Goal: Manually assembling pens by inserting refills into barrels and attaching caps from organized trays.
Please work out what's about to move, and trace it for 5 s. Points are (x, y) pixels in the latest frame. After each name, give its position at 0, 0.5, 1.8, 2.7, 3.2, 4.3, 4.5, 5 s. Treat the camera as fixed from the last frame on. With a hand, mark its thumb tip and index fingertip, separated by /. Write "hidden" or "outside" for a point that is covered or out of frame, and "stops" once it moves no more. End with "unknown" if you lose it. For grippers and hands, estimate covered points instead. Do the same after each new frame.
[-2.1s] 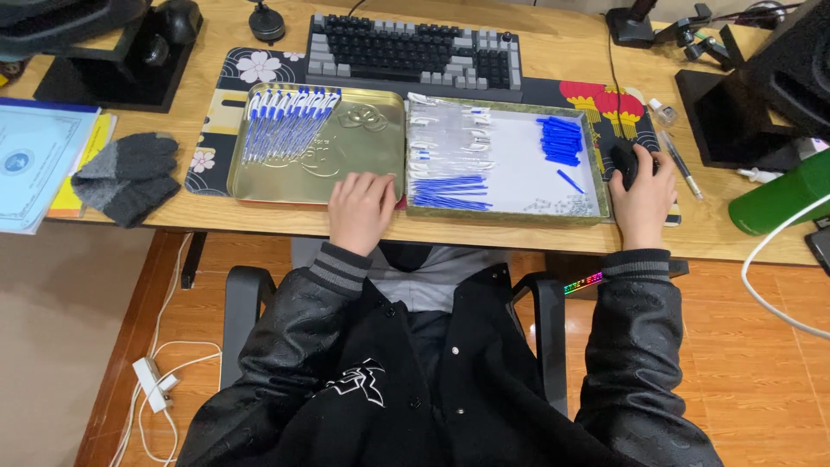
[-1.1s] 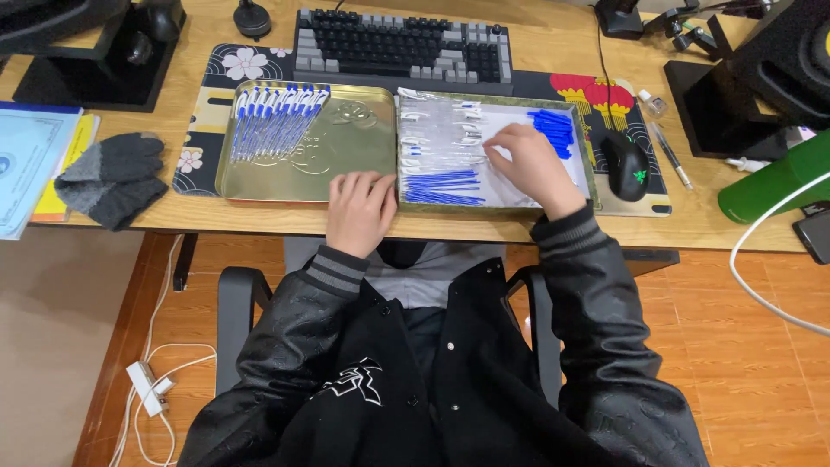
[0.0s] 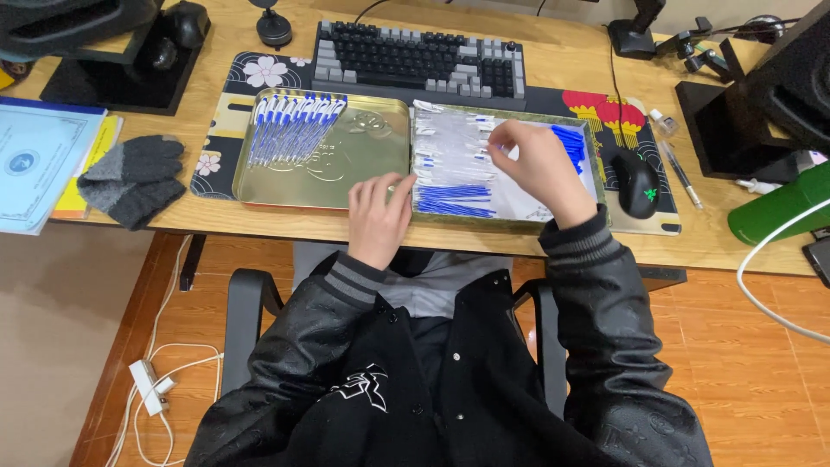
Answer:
clear pen barrel with white and blue clip: (456, 163) (450, 194) (425, 189) (440, 199) (441, 199) (439, 189) stops
left hand: (404, 195)/(413, 177) (433, 201)/(441, 188) (421, 200)/(420, 180) (436, 209)/(435, 190) (438, 211)/(432, 188) (435, 199)/(430, 187) stops
right hand: (490, 152)/(492, 145) (503, 175)/(494, 165) (546, 209)/(554, 208) (465, 200)/(465, 188) (468, 194)/(467, 183) (465, 185)/(462, 175) (464, 184)/(461, 174) (471, 173)/(462, 167)

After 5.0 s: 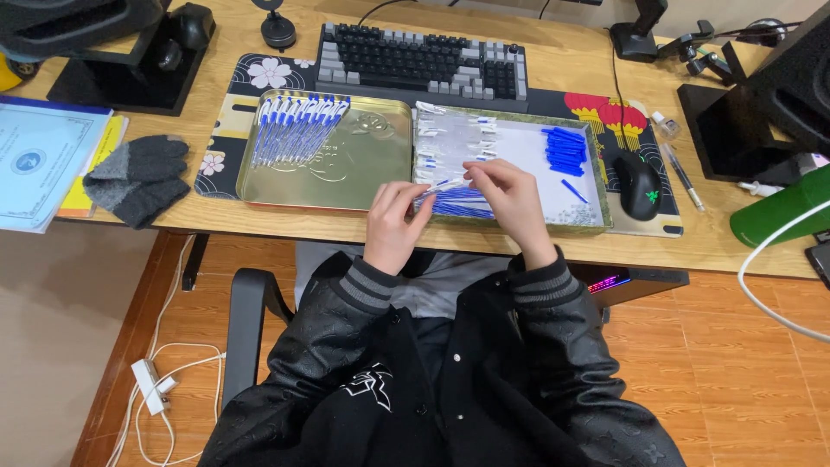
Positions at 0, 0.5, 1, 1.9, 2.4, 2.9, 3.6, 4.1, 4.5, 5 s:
thin blue ink refill: hidden hidden hidden hidden hidden hidden (484, 184) (506, 147) (502, 149) (488, 159)
right hand: (472, 173)/(464, 167) (471, 191)/(469, 186) (465, 190)/(466, 187) (461, 184)/(459, 176) (458, 199)/(459, 198) (463, 200)/(470, 202) (495, 171)/(476, 161) (502, 151)/(499, 147) (498, 152)/(494, 144) (480, 161)/(479, 157)

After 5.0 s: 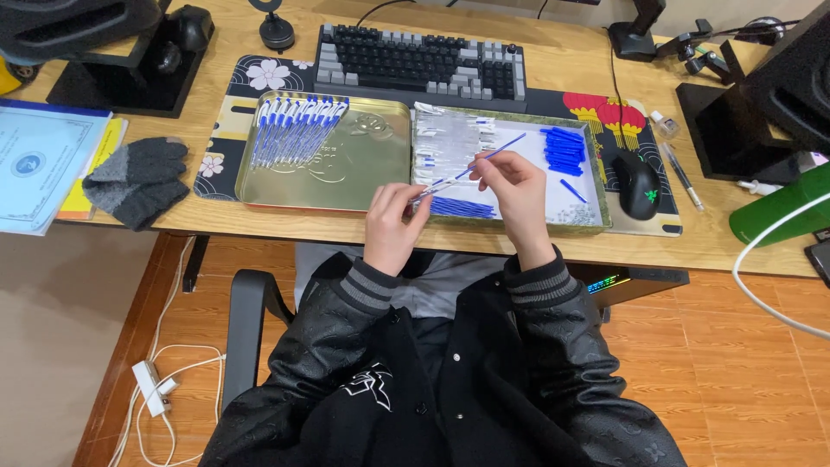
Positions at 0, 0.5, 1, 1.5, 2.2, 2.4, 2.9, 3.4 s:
blue pen cap: (572, 191) (572, 191) (572, 191) (572, 191) (538, 176) (528, 172) (486, 180) (482, 184)
right hand: (479, 160)/(478, 156) (492, 164)/(486, 162) (630, 168)/(636, 160) (597, 162)/(599, 164) (548, 169)/(550, 160) (533, 170)/(538, 148) (493, 178)/(501, 168) (485, 184)/(490, 172)

